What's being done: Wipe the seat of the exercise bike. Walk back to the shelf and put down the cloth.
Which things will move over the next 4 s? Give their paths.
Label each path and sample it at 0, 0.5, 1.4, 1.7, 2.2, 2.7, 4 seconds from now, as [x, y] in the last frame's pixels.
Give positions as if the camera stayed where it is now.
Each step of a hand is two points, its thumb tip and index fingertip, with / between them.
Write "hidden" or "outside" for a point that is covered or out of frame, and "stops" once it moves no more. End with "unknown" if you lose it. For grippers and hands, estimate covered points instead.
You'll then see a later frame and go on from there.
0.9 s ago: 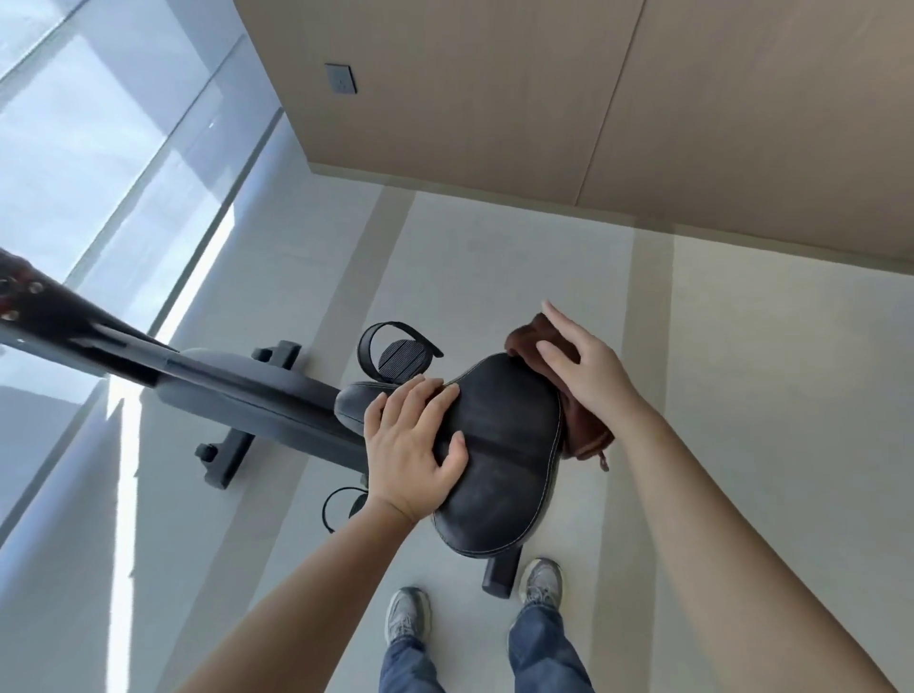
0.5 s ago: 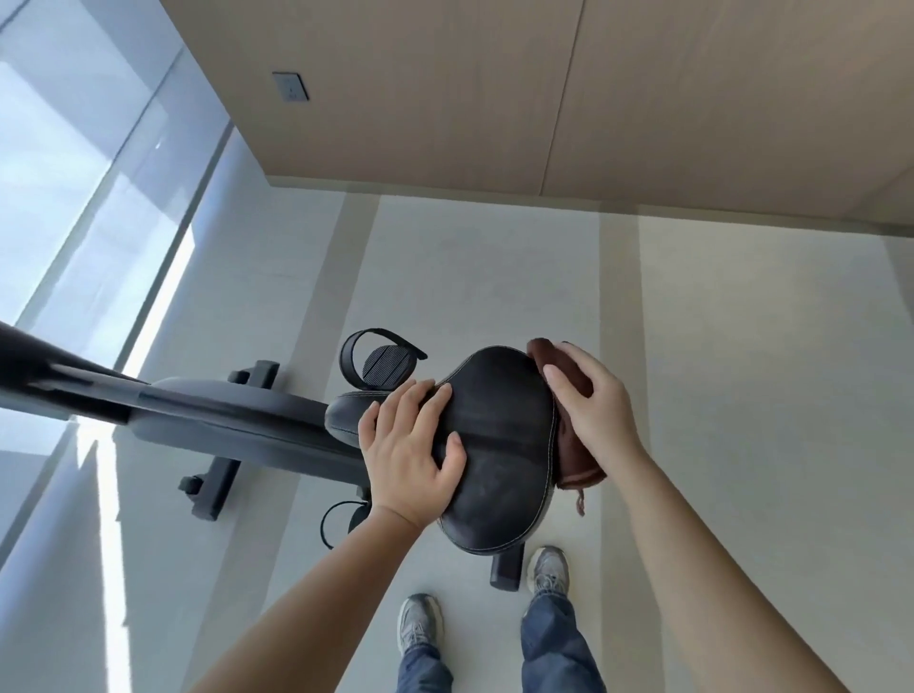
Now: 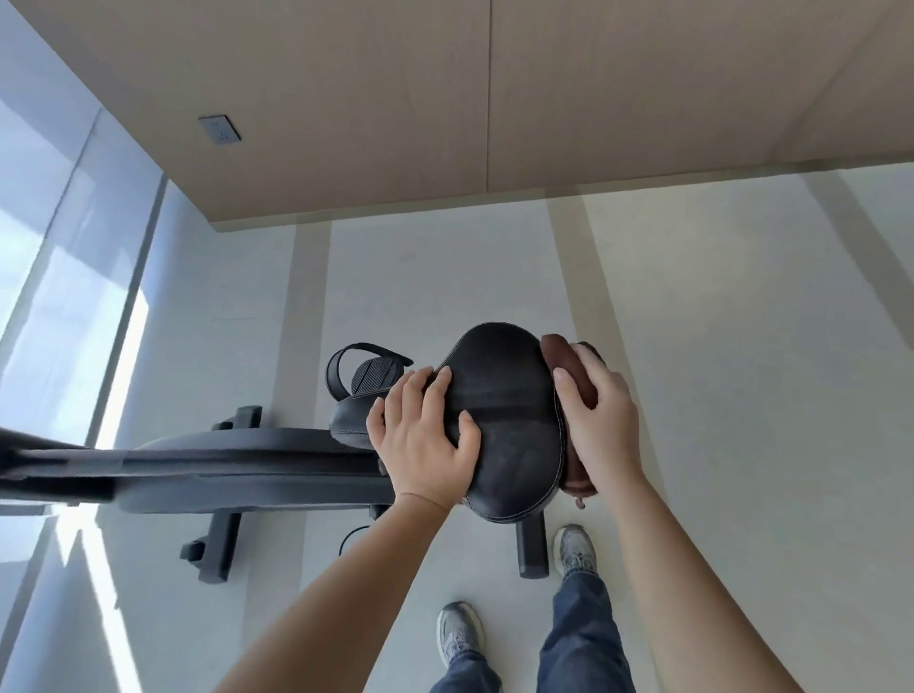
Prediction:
brown cloth: [573, 416] [556, 503] outside outside hidden hidden hidden
left hand: [463, 408]/[448, 373] [463, 408]/[441, 369] [820, 566]/[814, 510] outside unknown
right hand: [560, 370]/[568, 339] [561, 463]/[592, 434] outside outside unknown

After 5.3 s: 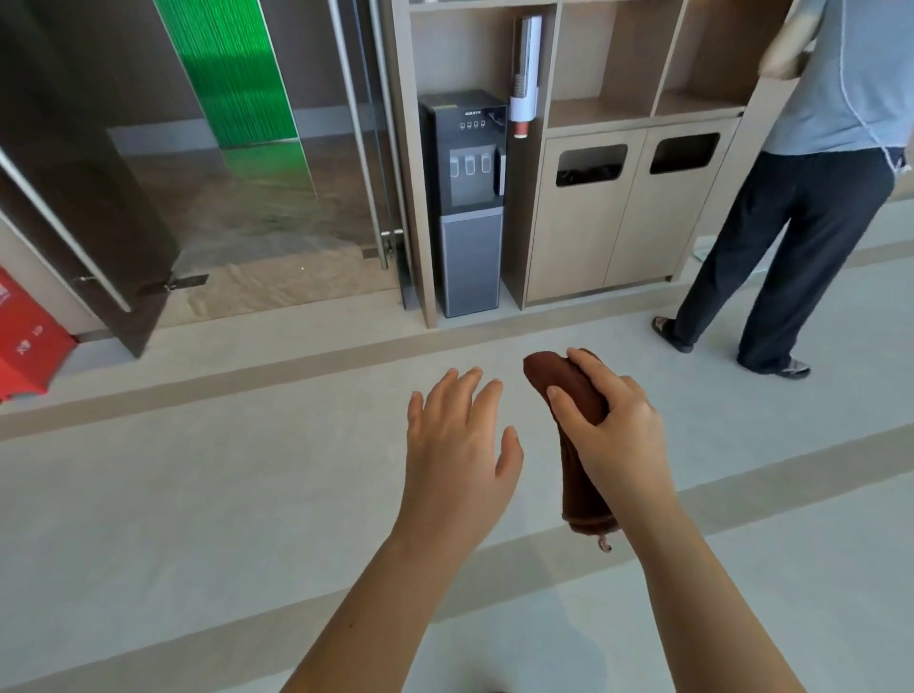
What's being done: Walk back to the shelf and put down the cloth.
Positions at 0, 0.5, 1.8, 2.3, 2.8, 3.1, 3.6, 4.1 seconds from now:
brown cloth: [578, 442] [476, 256] [493, 74] [496, 19] outside outside outside outside
left hand: [513, 418]/[500, 369] [440, 250]/[433, 230] [469, 73]/[467, 64] [474, 8]/outside outside outside outside outside
right hand: [554, 384]/[569, 341] [460, 232]/[470, 209] [484, 60]/[488, 47] [490, 1]/outside outside outside outside outside

